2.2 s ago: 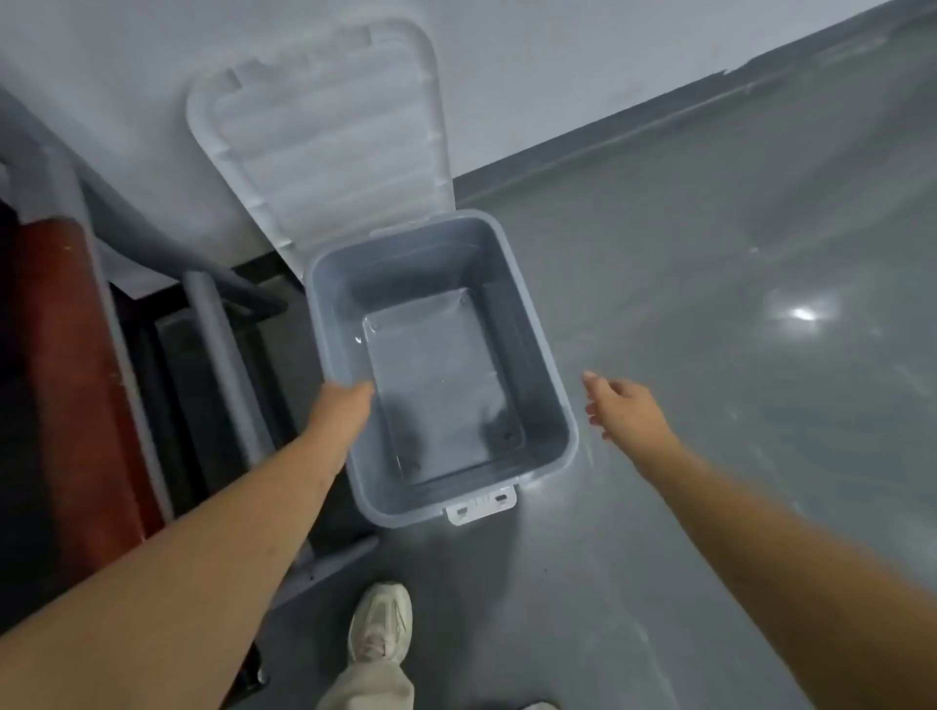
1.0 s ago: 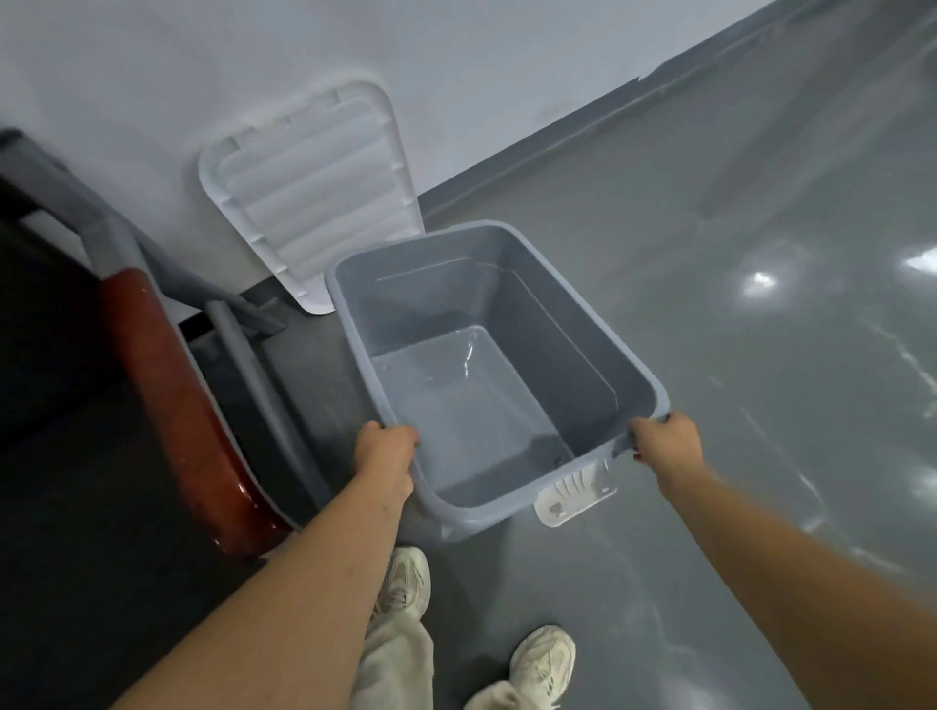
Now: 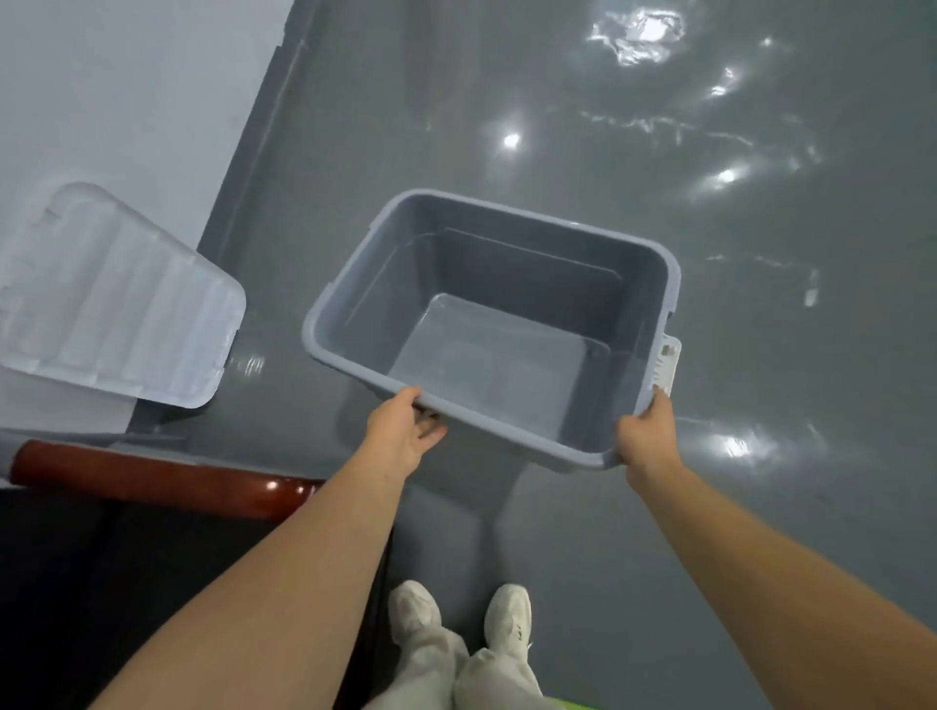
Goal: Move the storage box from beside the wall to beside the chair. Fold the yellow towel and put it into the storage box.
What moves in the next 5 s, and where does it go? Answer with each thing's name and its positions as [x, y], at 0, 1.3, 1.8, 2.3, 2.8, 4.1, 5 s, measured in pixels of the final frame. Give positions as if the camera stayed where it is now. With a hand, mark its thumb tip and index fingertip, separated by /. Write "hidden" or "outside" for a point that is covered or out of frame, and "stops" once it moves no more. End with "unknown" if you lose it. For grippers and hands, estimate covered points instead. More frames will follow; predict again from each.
gray plastic storage box: [498, 334] [556, 517] [540, 550] [439, 610] stops
left hand: [422, 393]/[424, 393] [500, 594]/[491, 575] [484, 626]/[479, 623] [399, 586]/[406, 589] outside outside outside
right hand: [621, 423]/[629, 389] [586, 615]/[590, 611] [572, 645]/[572, 639] [435, 573]/[438, 583] outside outside outside

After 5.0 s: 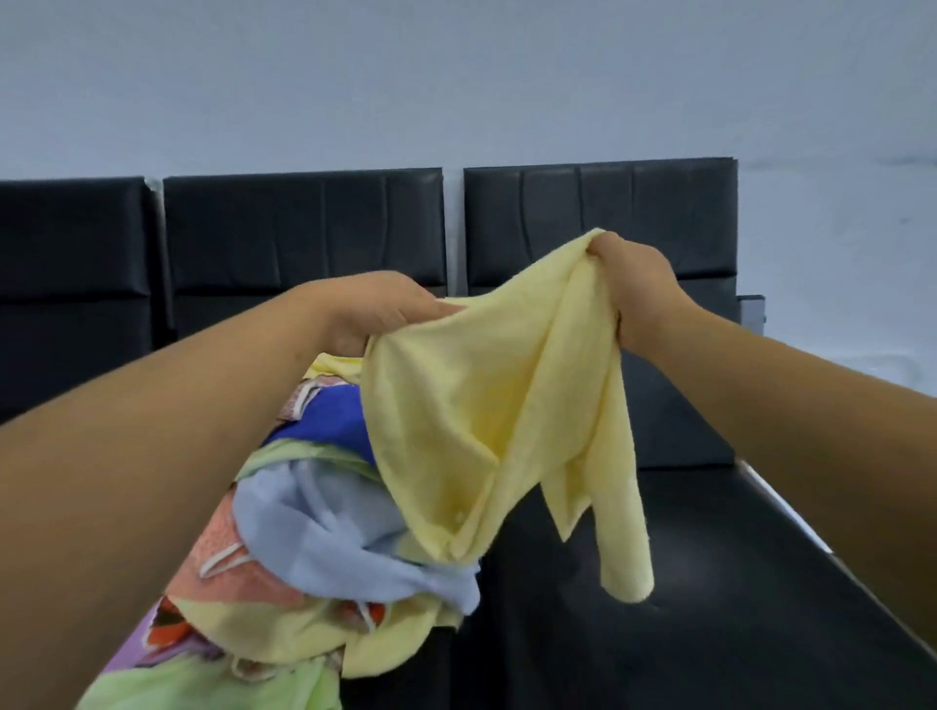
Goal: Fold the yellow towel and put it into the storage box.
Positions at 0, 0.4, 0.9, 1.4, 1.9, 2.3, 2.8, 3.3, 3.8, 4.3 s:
yellow towel: [505, 403] [603, 485] [634, 558] [630, 586] [598, 611] [646, 626] [653, 583] [663, 444] [701, 453] [775, 594]
left hand: [471, 317]/[458, 340] [502, 321]/[532, 340] [549, 327]/[580, 352] [562, 335]/[600, 351] [536, 405]/[555, 404] [498, 453]/[500, 418] [526, 413]/[528, 389] [542, 330]/[537, 315] [535, 335]/[535, 315] [553, 359]/[554, 350]
right hand: [589, 243]/[575, 261] [679, 342]/[665, 363] [743, 346]/[689, 381] [635, 487]/[612, 570] [609, 492]/[573, 489] [722, 461]/[700, 464] [782, 452]/[772, 431] [780, 341]/[764, 312] [890, 372]/[850, 335] outside

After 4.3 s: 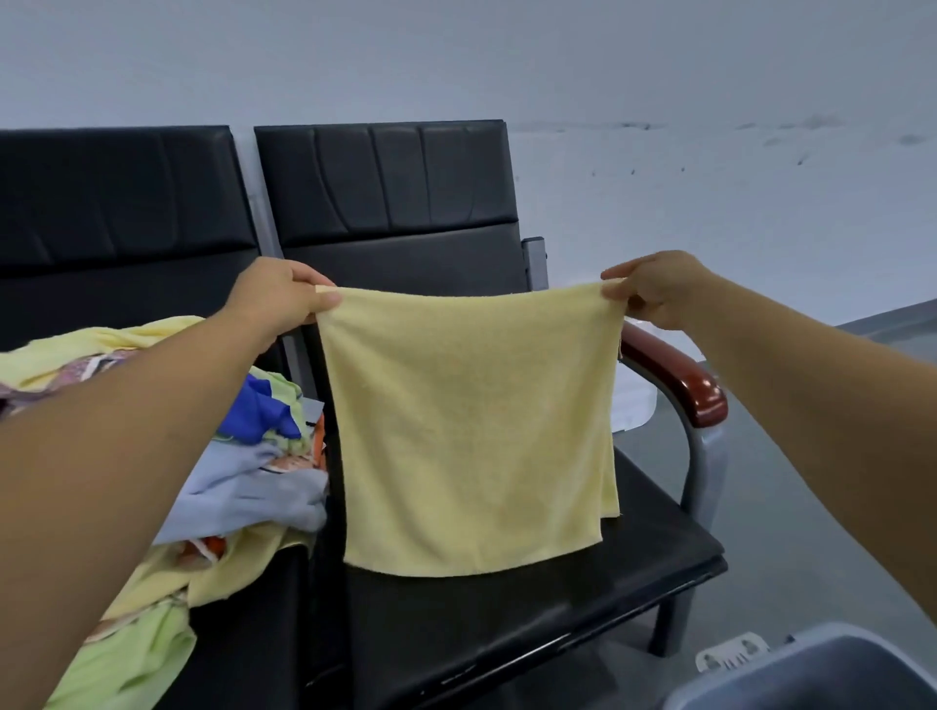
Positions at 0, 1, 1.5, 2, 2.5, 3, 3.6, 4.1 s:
yellow towel: [473, 425] [432, 354] [446, 499] [458, 560] [455, 542] [447, 540] [442, 549] [414, 582]
left hand: [336, 297]/[336, 290] [312, 290]/[317, 293] [326, 457]/[324, 474] [338, 491]/[337, 504] [337, 479]/[332, 490] [335, 487]/[326, 485] [370, 539]/[343, 533] [423, 497]/[421, 491]
right hand: [604, 295]/[601, 281] [556, 288]/[559, 286] [562, 428]/[562, 432] [560, 471]/[563, 473] [550, 460]/[550, 464] [541, 449]/[548, 444] [469, 537]/[471, 510] [429, 530]/[414, 546]

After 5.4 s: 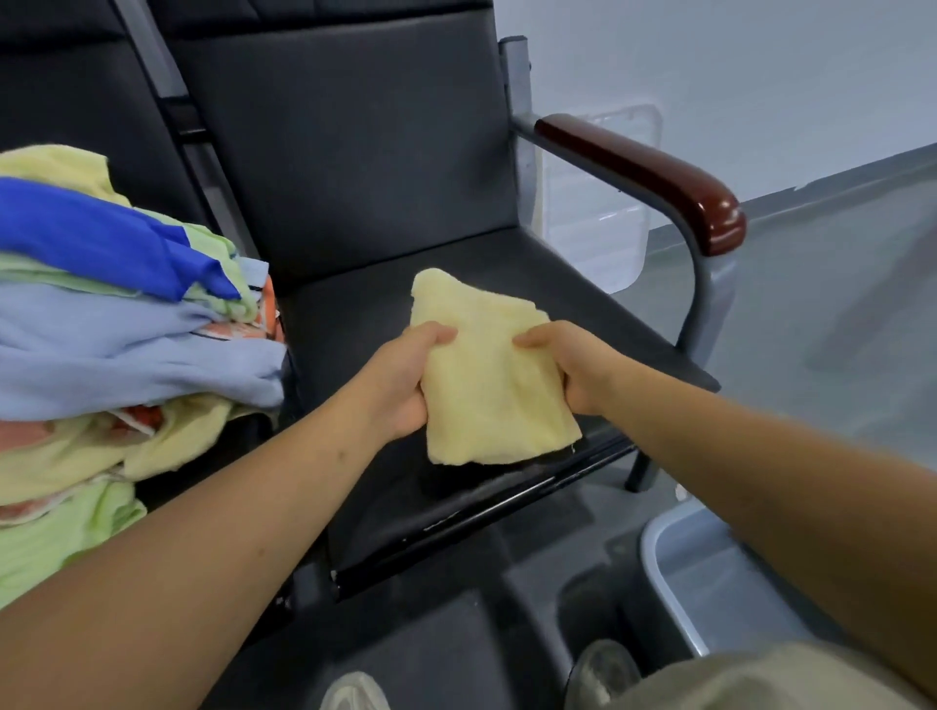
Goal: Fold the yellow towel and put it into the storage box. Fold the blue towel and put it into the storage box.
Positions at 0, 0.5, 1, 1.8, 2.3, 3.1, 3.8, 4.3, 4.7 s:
yellow towel: [490, 376] [761, 445] [794, 607] [730, 625] [714, 581] stops
royal blue towel: [95, 242] hidden hidden hidden hidden [59, 225] [103, 164] [384, 367] [412, 437]
left hand: [459, 336]/[460, 335] [735, 404]/[724, 382] [812, 567]/[787, 538] [741, 573]/[729, 563] [654, 332]/[655, 343] outside [18, 152]/outside [312, 304]/[285, 307] [396, 392]/[408, 378]
right hand: [513, 348]/[506, 351] [826, 412]/[806, 409] [869, 626]/[859, 618] [815, 643]/[824, 658] [762, 360]/[765, 382] [128, 260]/[148, 244] [70, 40]/[61, 54] [400, 266]/[405, 272] [423, 358]/[387, 350]

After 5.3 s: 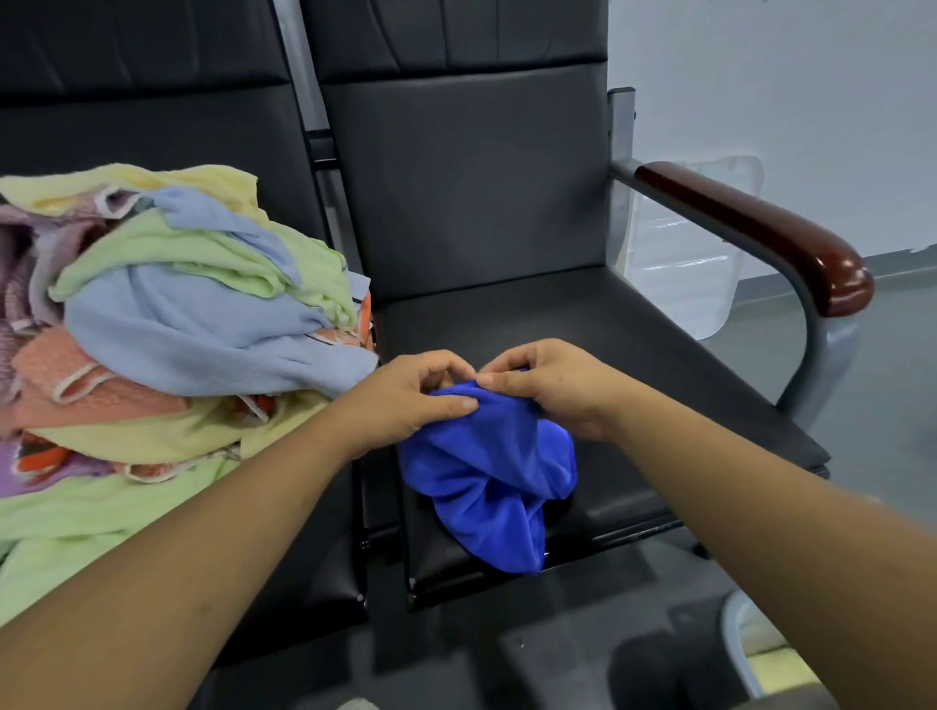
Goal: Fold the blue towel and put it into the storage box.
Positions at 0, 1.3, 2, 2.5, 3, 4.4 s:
royal blue towel: [490, 468] [504, 273] [502, 416] [496, 436] [500, 434] [527, 434]
left hand: [479, 402]/[481, 391] [384, 277]/[364, 281] [405, 440]/[381, 431] [378, 395]/[376, 394] [381, 383]/[367, 386] [422, 431]/[412, 426]
right hand: [472, 381]/[475, 390] [641, 270]/[632, 253] [624, 387]/[645, 382] [611, 385]/[621, 380] [611, 385]/[612, 384] [518, 457]/[510, 424]

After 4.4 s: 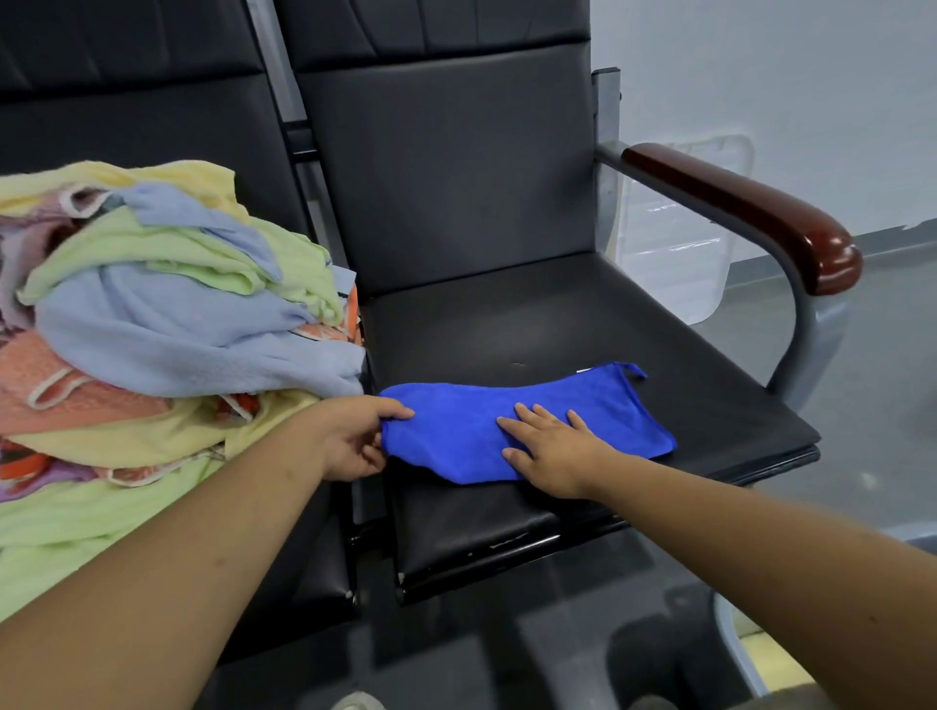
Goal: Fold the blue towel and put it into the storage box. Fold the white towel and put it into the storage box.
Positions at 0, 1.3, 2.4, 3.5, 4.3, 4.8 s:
royal blue towel: [515, 425] [507, 451] [914, 565] outside hidden hidden
left hand: [409, 425]/[399, 420] [471, 420]/[446, 434] [836, 531]/[863, 500] [852, 586]/[868, 597] [210, 311]/[219, 312] [103, 242]/[115, 220]
right hand: [507, 448]/[500, 414] [573, 432]/[569, 442] outside/[913, 547] outside/[936, 657] [391, 321]/[406, 341] [197, 264]/[209, 228]

